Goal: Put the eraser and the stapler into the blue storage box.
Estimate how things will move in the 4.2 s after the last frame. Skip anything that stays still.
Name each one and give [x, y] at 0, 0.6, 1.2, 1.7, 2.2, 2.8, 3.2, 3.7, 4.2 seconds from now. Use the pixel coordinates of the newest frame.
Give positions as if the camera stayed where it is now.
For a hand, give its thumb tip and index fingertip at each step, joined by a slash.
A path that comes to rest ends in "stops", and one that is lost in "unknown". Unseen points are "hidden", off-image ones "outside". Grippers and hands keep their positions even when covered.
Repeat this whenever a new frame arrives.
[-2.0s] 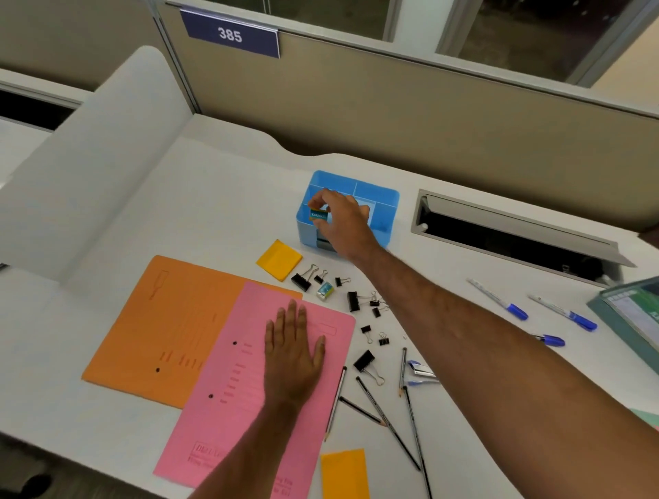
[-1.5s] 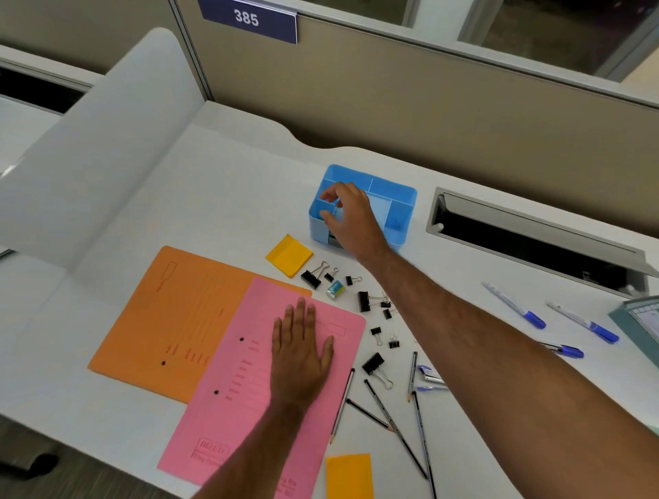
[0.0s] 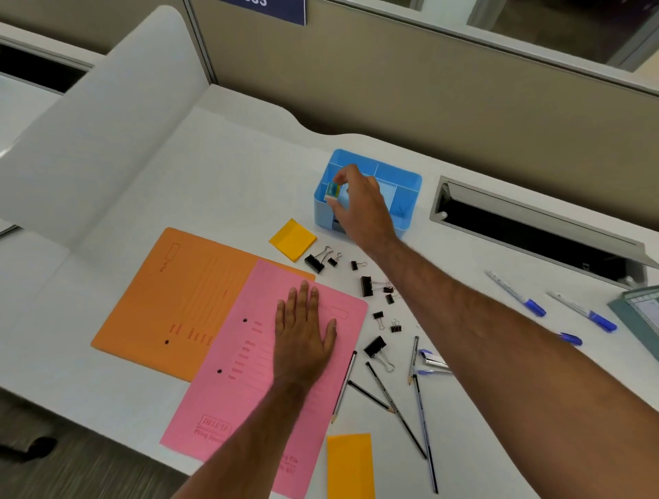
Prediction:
small eraser in colorful sleeve: hidden hidden [476, 326] [471, 328] [399, 258] [326, 185] [325, 200] stops
right hand: [329, 200]/[337, 183] [330, 198]/[335, 183] [414, 298]/[415, 290] [468, 339]/[473, 326] [396, 270]/[408, 261] [319, 190]/[332, 178] [328, 200]/[337, 184] [393, 266]/[388, 261] [427, 371]/[429, 350]

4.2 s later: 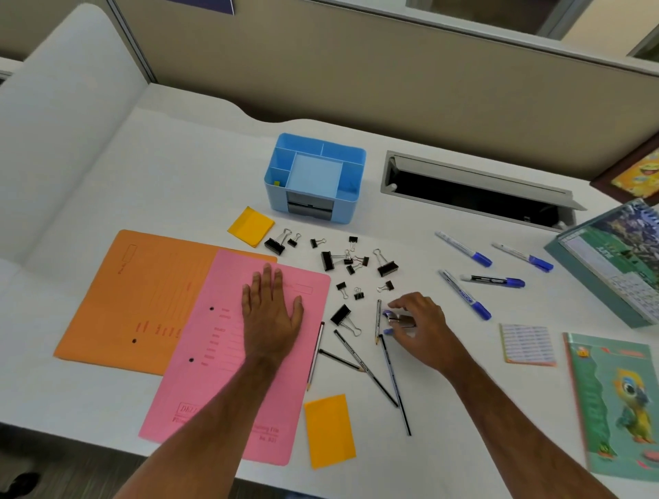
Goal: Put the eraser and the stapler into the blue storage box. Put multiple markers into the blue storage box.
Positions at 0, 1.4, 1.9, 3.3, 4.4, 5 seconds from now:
small purple and silver stapler: [399, 319] [356, 214] [298, 139] [290, 158] stops
left hand: [296, 298]/[273, 269] [296, 297]/[272, 268] [296, 296]/[271, 268] [296, 296]/[271, 269] [296, 297]/[273, 268] [338, 310]/[330, 283]
right hand: [391, 329]/[390, 309] [347, 221]/[354, 212] [287, 152]/[295, 128] [281, 163]/[285, 146] [380, 274]/[380, 266] [423, 320]/[426, 313]

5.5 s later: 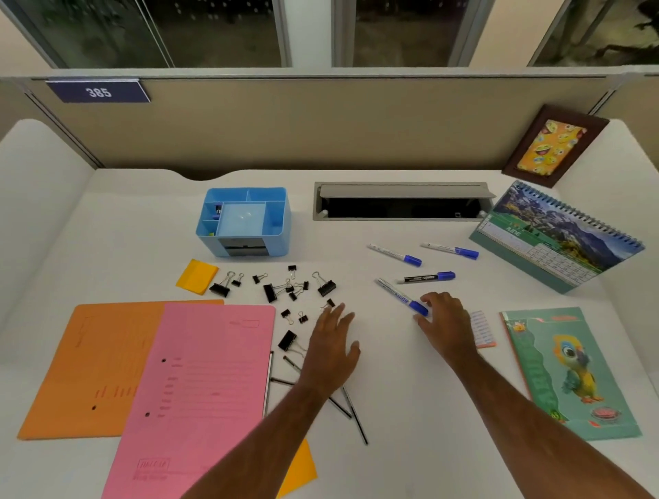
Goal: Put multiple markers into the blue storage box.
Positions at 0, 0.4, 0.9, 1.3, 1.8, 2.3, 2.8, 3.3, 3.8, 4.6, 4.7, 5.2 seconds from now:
white marker with blue cap: [402, 296] [396, 298] [375, 293] [294, 202] [265, 170] [279, 191] [284, 179] stops
black marker with blue cap: [425, 278] [425, 278] [425, 278] [417, 279] [425, 278] [420, 283] [397, 271] [387, 277] [350, 241] [259, 167] [263, 170] [285, 188]
left hand: [356, 340]/[351, 312] [382, 326]/[382, 296] [372, 298]/[372, 293] [300, 215]/[294, 203] [270, 168]/[261, 165] [280, 194]/[271, 189] [332, 224]/[326, 212] [381, 284]/[383, 271] [350, 247]/[349, 233] [264, 176]/[256, 170] [268, 179]/[259, 173] [273, 192]/[265, 185]
right hand: [414, 314]/[423, 301] [418, 307]/[421, 302] [396, 294]/[397, 281] [418, 282]/[413, 269] [441, 280]/[437, 270] [435, 286]/[433, 277] [411, 275]/[410, 269] [385, 282]/[388, 272] [405, 257]/[401, 253] [408, 268]/[410, 257] [407, 268]/[409, 258] [411, 263]/[411, 258]

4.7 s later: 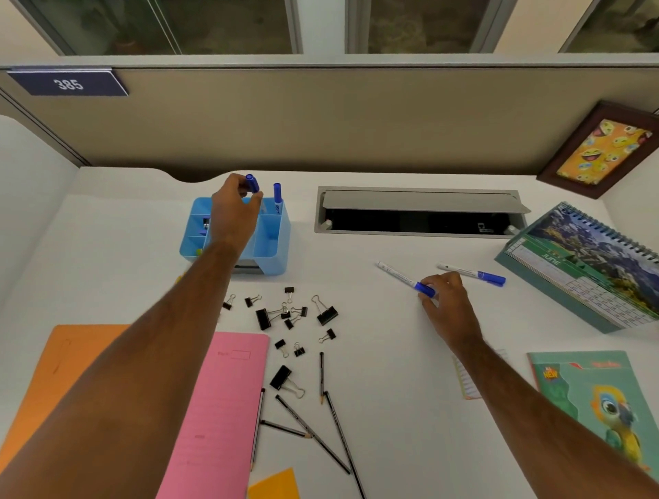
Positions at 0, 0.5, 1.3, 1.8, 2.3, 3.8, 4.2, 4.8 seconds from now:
black marker with blue cap: [252, 185] [278, 207] [278, 207] [278, 207] [278, 207] hidden hidden hidden
white marker with blue cap: [406, 279] [405, 279] [390, 299] [362, 282] [257, 192] [270, 210] stops
white marker with blue cap: [472, 274] [472, 274] [472, 274] [472, 274] [472, 274] [457, 288] [408, 303] [321, 251]
left hand: [260, 191]/[250, 184] [268, 205]/[259, 196] [388, 310]/[386, 283] [368, 287]/[361, 267] [262, 199]/[254, 192] [323, 266]/[324, 248] [379, 314]/[389, 291] [324, 262]/[324, 242]
right hand: [420, 295]/[423, 283] [425, 290]/[426, 283] [406, 300]/[403, 292] [403, 294]/[409, 277] [432, 290]/[435, 282] [473, 301]/[473, 294] [420, 307]/[415, 301] [405, 298]/[403, 281]

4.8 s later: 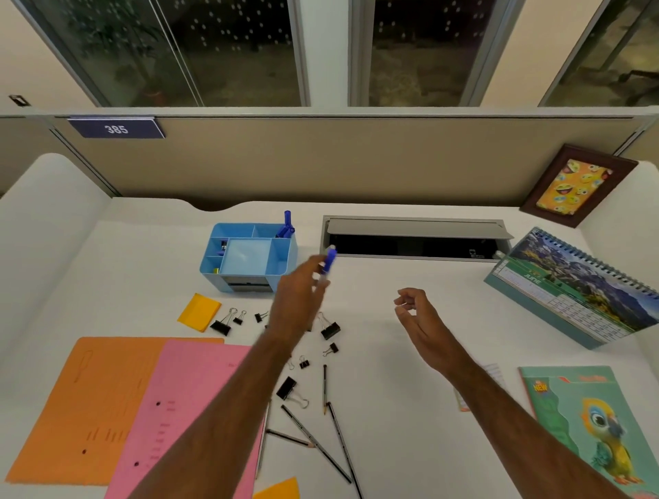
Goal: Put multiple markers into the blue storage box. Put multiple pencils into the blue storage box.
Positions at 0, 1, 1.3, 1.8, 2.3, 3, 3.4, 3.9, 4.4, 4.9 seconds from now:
white marker with blue cap: [325, 268] [275, 225] [280, 233] hidden hidden hidden hidden hidden hidden hidden
short black striped pencil: [325, 389] [325, 389] [325, 389] [325, 390] [342, 392] [297, 367] [282, 329] [223, 229] hidden hidden
left hand: [328, 277]/[328, 259] [277, 226]/[270, 220] [277, 236]/[269, 223] [277, 316]/[272, 301] [271, 362]/[272, 349] [296, 351]/[296, 340] [279, 323]/[279, 312] [218, 217]/[217, 213] [240, 226]/[239, 222] [238, 242]/[232, 226]
right hand: [400, 310]/[398, 296] [394, 331]/[393, 329] [381, 348]/[379, 341] [347, 385]/[323, 370] [365, 406]/[366, 397] [304, 368]/[308, 372] [301, 346]/[307, 351] [322, 394]/[342, 392] [321, 394]/[340, 390] [328, 407]/[349, 400]

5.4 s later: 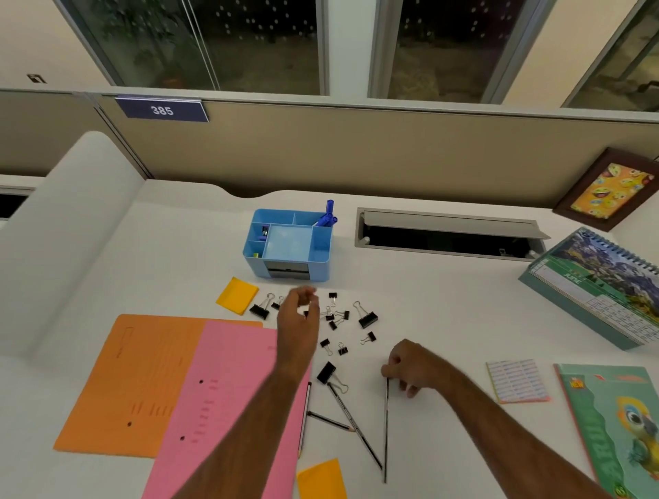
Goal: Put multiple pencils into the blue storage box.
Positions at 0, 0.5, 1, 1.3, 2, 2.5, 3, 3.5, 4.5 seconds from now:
long black striped pencil: [386, 427] [360, 341] [303, 257] [266, 208] [283, 204] [299, 216] stops
long black striped pencil: [354, 425] [354, 425] [354, 425] [354, 425] [362, 418] [365, 416] [367, 371] [362, 332] [281, 193]
left hand: [313, 300]/[316, 292] [370, 348]/[372, 329] [307, 255]/[308, 256] [269, 206]/[268, 206] [285, 210]/[281, 209] [287, 237]/[286, 228] [331, 310]/[338, 302] [366, 332]/[366, 323] [285, 196]/[279, 197]
right hand: [383, 372]/[395, 378] [388, 327]/[384, 336] [348, 370]/[361, 378] [333, 404]/[351, 393] [338, 393]/[351, 387] [345, 389]/[353, 385] [367, 339]/[371, 347] [387, 330]/[385, 331] [329, 414]/[339, 398]

